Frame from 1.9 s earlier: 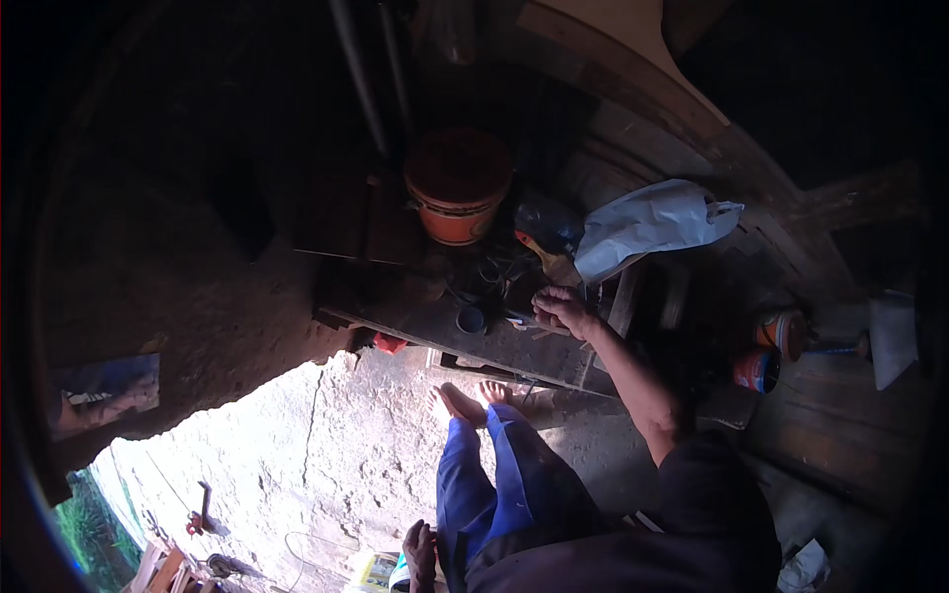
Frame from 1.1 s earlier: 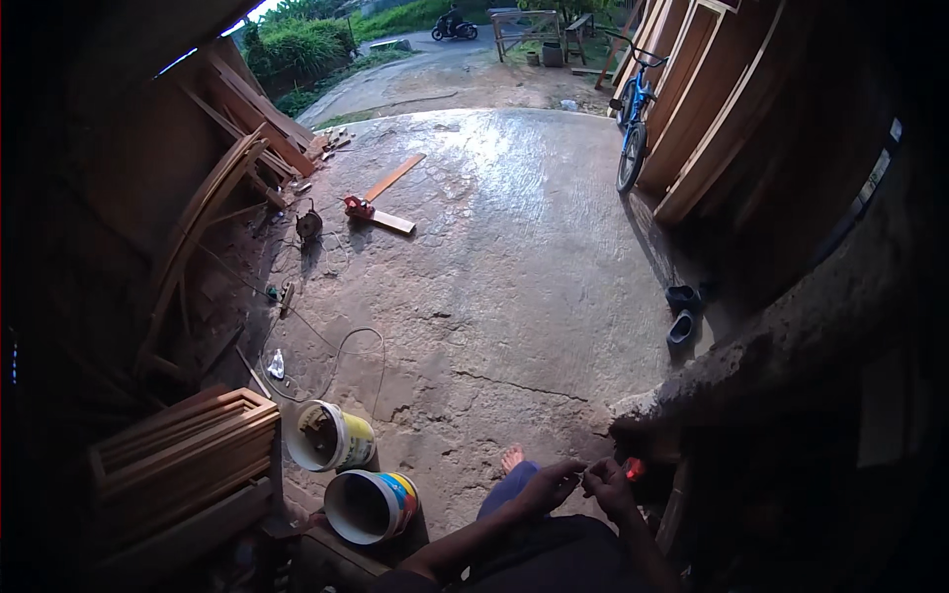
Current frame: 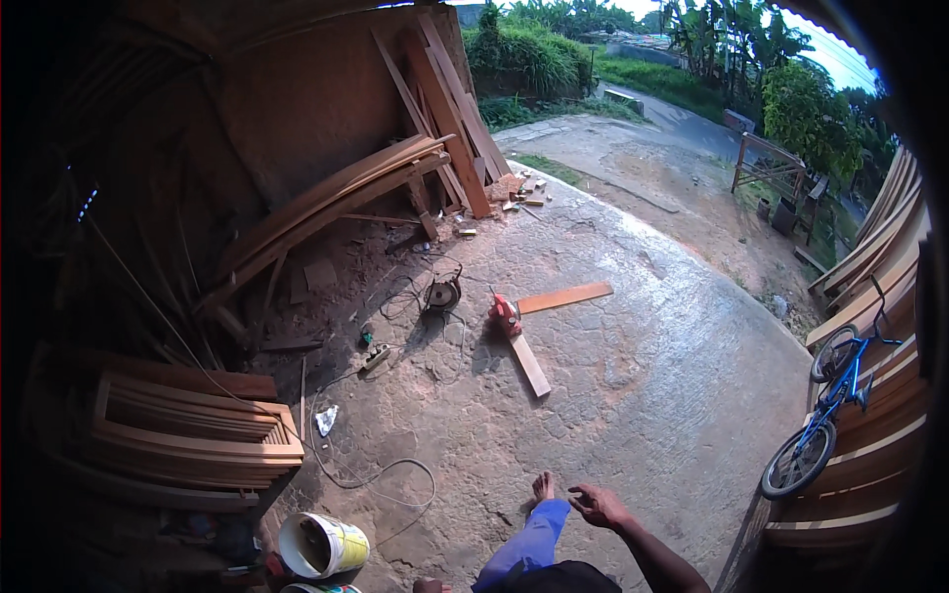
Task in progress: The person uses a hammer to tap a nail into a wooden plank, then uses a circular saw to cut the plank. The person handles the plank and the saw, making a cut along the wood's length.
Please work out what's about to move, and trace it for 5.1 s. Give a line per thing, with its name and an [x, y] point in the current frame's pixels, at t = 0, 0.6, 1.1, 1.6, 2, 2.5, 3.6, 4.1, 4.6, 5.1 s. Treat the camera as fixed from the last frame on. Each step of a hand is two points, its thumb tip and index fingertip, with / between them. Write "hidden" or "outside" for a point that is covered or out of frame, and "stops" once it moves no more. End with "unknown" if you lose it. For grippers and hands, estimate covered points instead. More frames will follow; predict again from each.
hammer with green handle: hidden hidden hidden [398, 139] [398, 139] [398, 139] [433, 129] [437, 135] stops
small metal nail: hidden hidden hidden [470, 224] [440, 170] [427, 155] [432, 156] [433, 156] [433, 155] hidden
left hand: [439, 574]/[442, 578] [490, 340]/[490, 342] [519, 276]/[520, 280] [474, 223]/[473, 224] [439, 169]/[438, 170] [429, 154]/[429, 154] [435, 155]/[434, 156] [435, 156]/[434, 156] [435, 156]/[434, 155] [432, 162]/[426, 171]
right hand: [569, 503]/[572, 490] [653, 422]/[649, 425] [622, 238]/[621, 242] [538, 196]/[539, 201] [486, 152]/[486, 156] [410, 140]/[410, 141] [444, 134]/[440, 133] [450, 143]/[444, 137] stops

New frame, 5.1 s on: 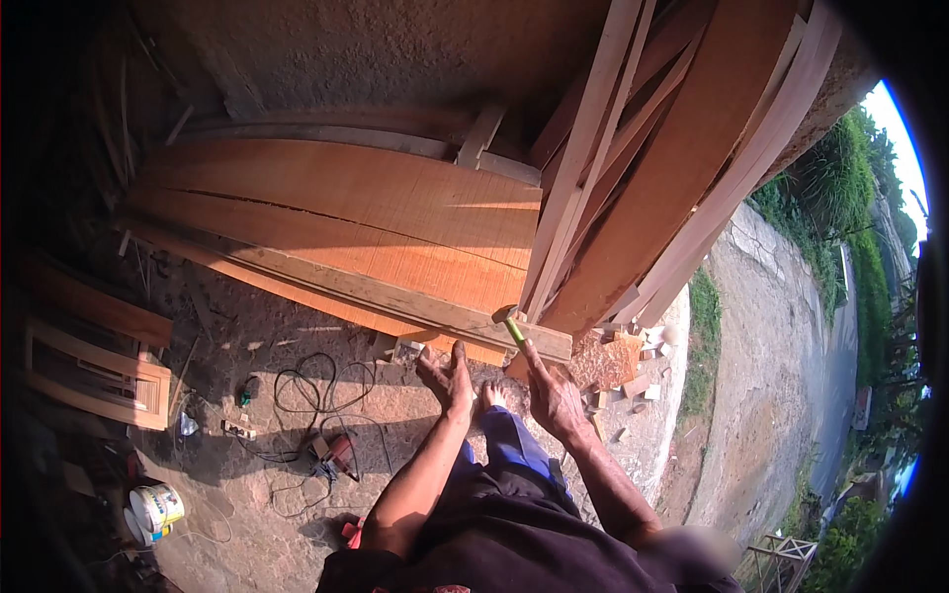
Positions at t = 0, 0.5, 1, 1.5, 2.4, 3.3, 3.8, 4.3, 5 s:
hammer with green handle: [515, 329] [510, 328] [504, 326] [507, 329] [552, 328] [394, 259] [326, 264] [350, 237] [376, 211]
left hand: [460, 340]/[431, 340] [471, 320]/[452, 340] [470, 319]/[446, 338] [469, 315]/[449, 330] [407, 303]/[361, 310] [369, 286]/[341, 285] [371, 283]/[343, 284] [369, 289]/[344, 285] [284, 269]/[246, 290]
right hand: [524, 386]/[532, 340] [530, 378]/[527, 338] [532, 374]/[525, 333] [533, 377]/[525, 341] [557, 367]/[561, 335] [431, 292]/[416, 262] [385, 288]/[348, 264] [386, 273]/[371, 239] [400, 245]/[392, 219]

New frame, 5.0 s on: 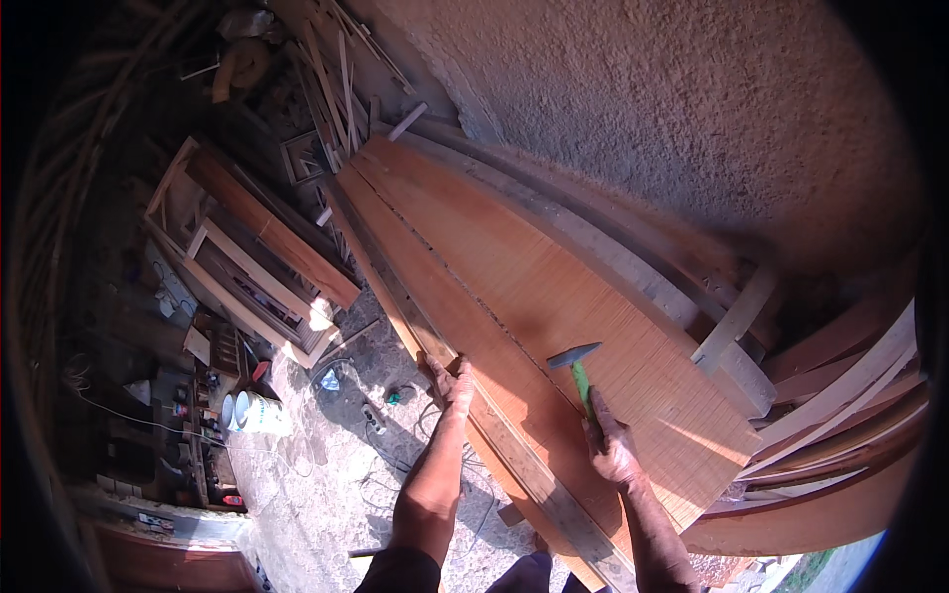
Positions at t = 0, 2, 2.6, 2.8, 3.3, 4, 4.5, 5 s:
hammer with green handle: [581, 380] [474, 592] stops
circular saw: hidden [420, 502] [394, 496] [324, 519] [275, 580] outside outside outside
left hand: [468, 356]/[422, 354] outside/[477, 590] outside/[479, 588] [478, 592]/[460, 580] [483, 548]/[458, 525] [515, 518]/[497, 493] [564, 504]/[534, 477] [564, 503]/[537, 477]
right hand: [589, 425]/[596, 390] [468, 518]/[465, 515] [440, 508]/[433, 504] [380, 520]/[364, 503] [330, 569]/[329, 541] outside/[707, 589] outside outside

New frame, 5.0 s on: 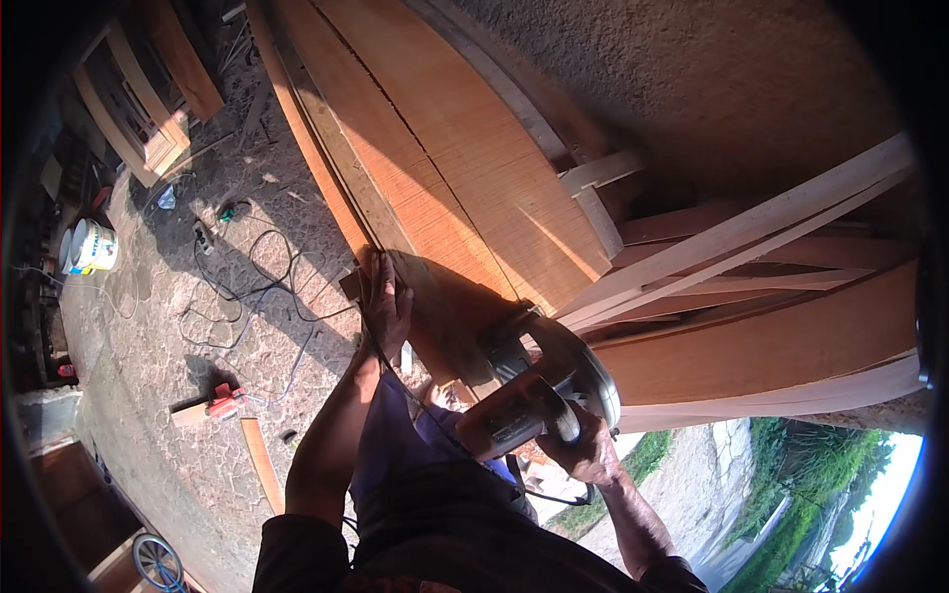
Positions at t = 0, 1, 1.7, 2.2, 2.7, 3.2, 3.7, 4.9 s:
circular saw: [540, 390] [537, 388] [535, 387] [538, 387] [541, 394] [539, 388] [538, 386] [527, 364]
right hand: [540, 440]/[545, 404] [540, 441]/[542, 406] [539, 442]/[543, 407] [544, 452]/[549, 410] [553, 471]/[556, 439] [544, 461]/[549, 412] [542, 450]/[549, 424] [529, 424]/[534, 394]

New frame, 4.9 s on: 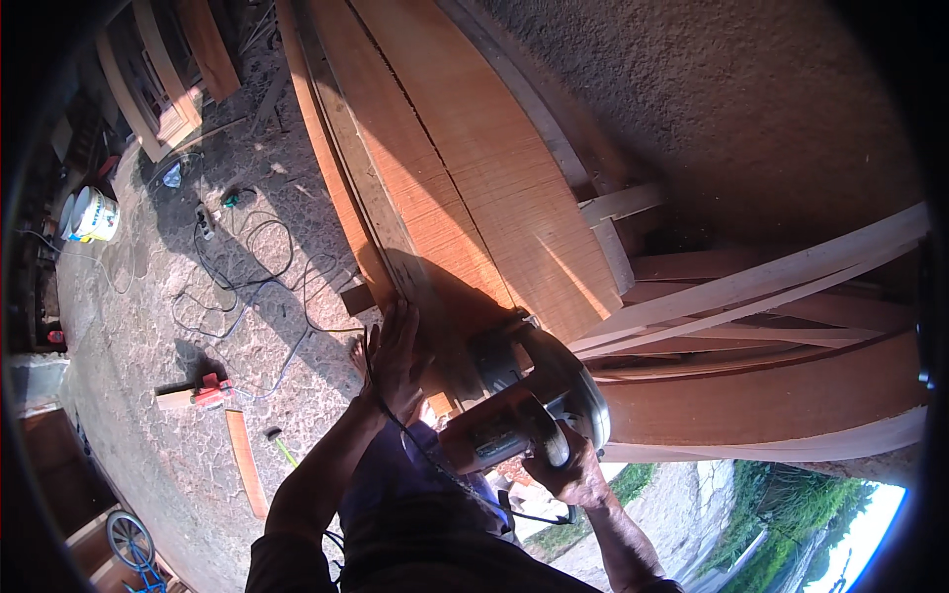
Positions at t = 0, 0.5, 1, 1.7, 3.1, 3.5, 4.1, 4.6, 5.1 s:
circular saw: [529, 400] [521, 383] [508, 358] [492, 325] [461, 264] [451, 253] [438, 225] [425, 197] [414, 176]
left hand: [430, 355]/[411, 307] [434, 354]/[413, 308] [432, 356]/[413, 310] [423, 355]/[412, 313] [387, 310]/[375, 273] [369, 244]/[358, 208] [357, 215]/[350, 182] [360, 226]/[355, 189] [363, 237]/[361, 201]
right hand: [526, 461]/[533, 431] [521, 446]/[524, 409] [504, 417]/[509, 380] [487, 377]/[488, 343] [450, 306]/[456, 266] [442, 292]/[447, 253] [428, 263]/[432, 234] [413, 232]/[419, 205] [402, 209]/[407, 186]

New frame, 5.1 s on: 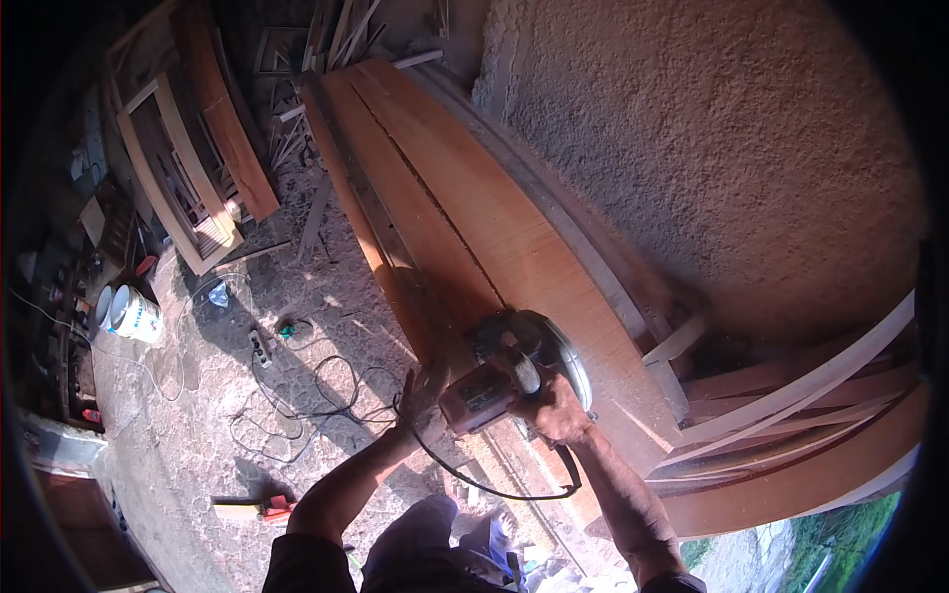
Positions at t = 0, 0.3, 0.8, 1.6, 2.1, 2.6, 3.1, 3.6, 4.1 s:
circular saw: [517, 374] [511, 360] [499, 343] [477, 312] [465, 293] [455, 277] [443, 262] [458, 273] [442, 253]
left hand: [454, 403]/[449, 371] [463, 407]/[459, 373] [448, 406]/[448, 375] [463, 421]/[455, 391] [370, 304]/[367, 279] [393, 269]/[374, 234] [395, 270]/[376, 237] stops
right hand: [513, 407]/[510, 380] [507, 396]/[504, 370] [493, 376]/[494, 348] [476, 344]/[473, 314] [463, 326]/[462, 301] [451, 312]/[451, 286] [446, 293]/[443, 258] [461, 306]/[471, 287] [441, 286]/[449, 268]

